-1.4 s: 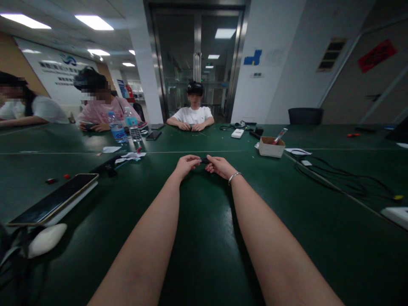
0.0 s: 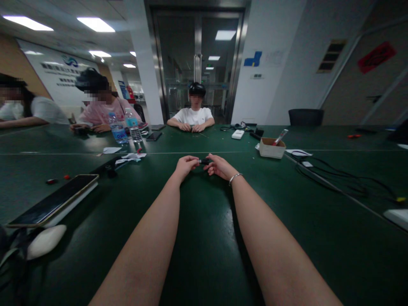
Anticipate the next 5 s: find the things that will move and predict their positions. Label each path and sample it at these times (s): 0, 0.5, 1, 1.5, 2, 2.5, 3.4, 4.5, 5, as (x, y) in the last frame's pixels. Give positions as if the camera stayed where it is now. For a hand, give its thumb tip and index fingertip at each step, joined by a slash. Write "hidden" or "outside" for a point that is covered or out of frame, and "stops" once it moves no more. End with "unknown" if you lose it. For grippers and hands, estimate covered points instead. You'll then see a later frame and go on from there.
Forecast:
left hand: (200, 161)/(199, 160) (200, 162)/(198, 160) (200, 162)/(198, 160) (199, 161)/(198, 159) (199, 161)/(198, 159) (198, 157)/(199, 161) (200, 161)/(200, 160) (198, 157)/(198, 166) (197, 157)/(196, 169)

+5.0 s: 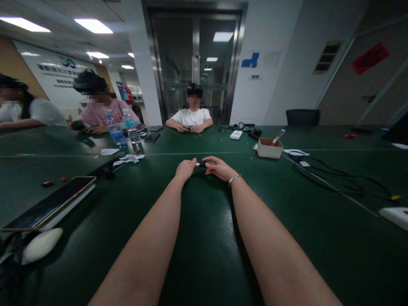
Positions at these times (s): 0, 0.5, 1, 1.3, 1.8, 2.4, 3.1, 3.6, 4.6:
left hand: (196, 158)/(195, 170) (200, 161)/(198, 165) (199, 160)/(200, 161) stops

